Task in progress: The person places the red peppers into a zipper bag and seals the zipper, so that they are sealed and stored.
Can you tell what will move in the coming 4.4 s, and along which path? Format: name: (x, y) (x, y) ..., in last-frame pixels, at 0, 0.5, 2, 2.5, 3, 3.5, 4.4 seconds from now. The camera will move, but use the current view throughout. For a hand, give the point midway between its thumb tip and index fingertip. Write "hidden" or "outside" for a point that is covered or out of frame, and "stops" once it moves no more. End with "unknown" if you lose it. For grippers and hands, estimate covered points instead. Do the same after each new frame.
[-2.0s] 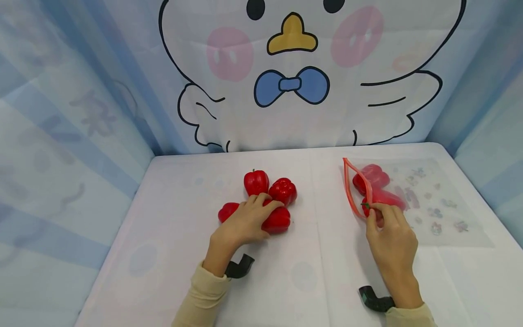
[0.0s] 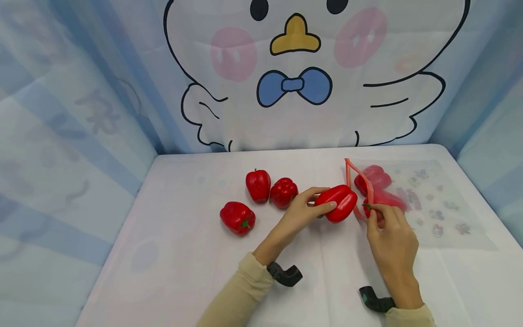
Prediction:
red bell pepper: (336, 203) (342, 198) (354, 188) (358, 183) (365, 180) (370, 179) (367, 183)
left hand: (333, 197) (338, 193) (351, 183) (356, 180) (364, 179) stops

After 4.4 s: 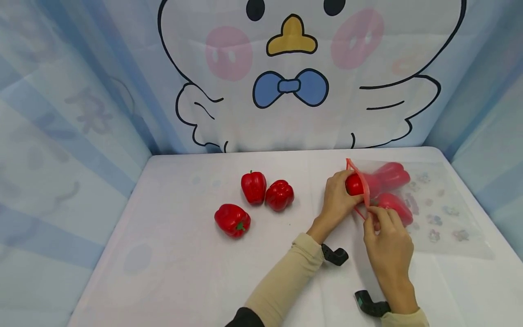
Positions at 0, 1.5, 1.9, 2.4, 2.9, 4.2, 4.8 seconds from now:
red bell pepper: (363, 185) (373, 180) (380, 180) (386, 186) stops
left hand: (360, 182) (366, 184) (365, 187) (367, 189) (357, 189) (324, 189) (299, 184)

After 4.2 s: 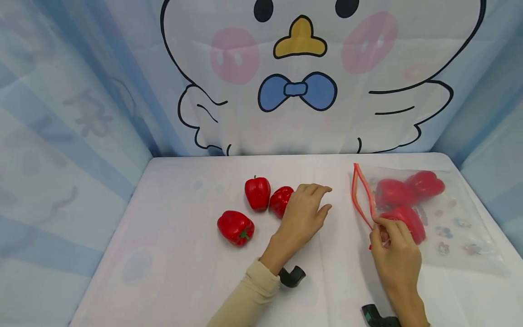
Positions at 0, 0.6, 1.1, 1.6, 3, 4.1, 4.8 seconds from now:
red bell pepper: (282, 202) (282, 202) (286, 202) (287, 203) (304, 208) (309, 211) (314, 215)
left hand: (331, 198) (305, 192) (294, 198) (291, 201) (305, 204) (309, 205) (314, 209)
right hand: (376, 221) (375, 222) (374, 223) (378, 226) (376, 225) (376, 234) (380, 235)

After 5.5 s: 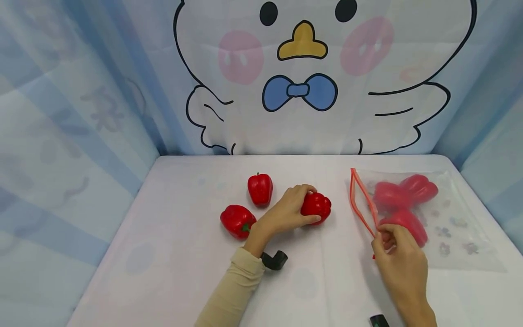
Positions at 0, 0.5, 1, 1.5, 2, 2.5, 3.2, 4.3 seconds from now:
red bell pepper: (315, 208) (323, 214) (325, 218) (325, 218) (327, 214) (336, 208) (355, 206) (372, 225)
left hand: (318, 205) (331, 212) (330, 216) (328, 217) (329, 212) (334, 205) (352, 203) (364, 221)

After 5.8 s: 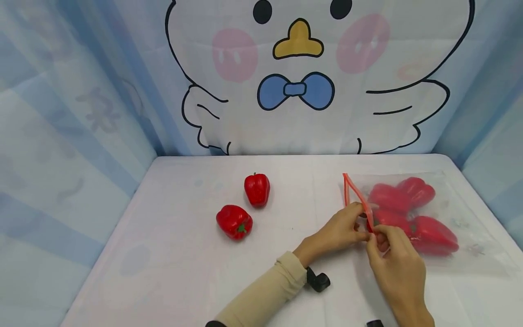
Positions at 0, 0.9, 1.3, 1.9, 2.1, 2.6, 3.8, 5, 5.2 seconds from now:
red bell pepper: (235, 222) (235, 222) (235, 222) (234, 219) (234, 218) (234, 215) (289, 217) (335, 209) (339, 209)
left hand: (371, 226) (323, 219) (296, 220) (259, 236) (255, 232) (248, 227) (299, 217) (330, 203) (334, 203)

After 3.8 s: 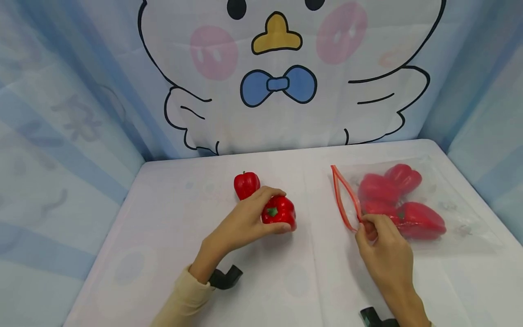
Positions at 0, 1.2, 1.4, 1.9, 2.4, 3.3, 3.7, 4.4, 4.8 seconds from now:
red bell pepper: (278, 213) (324, 201) (328, 201) (339, 197) (347, 191) (354, 191) (357, 188) (372, 189) (372, 189)
left hand: (289, 212) (319, 196) (323, 196) (334, 194) (341, 190) (347, 201) (347, 198) (350, 205) (353, 206)

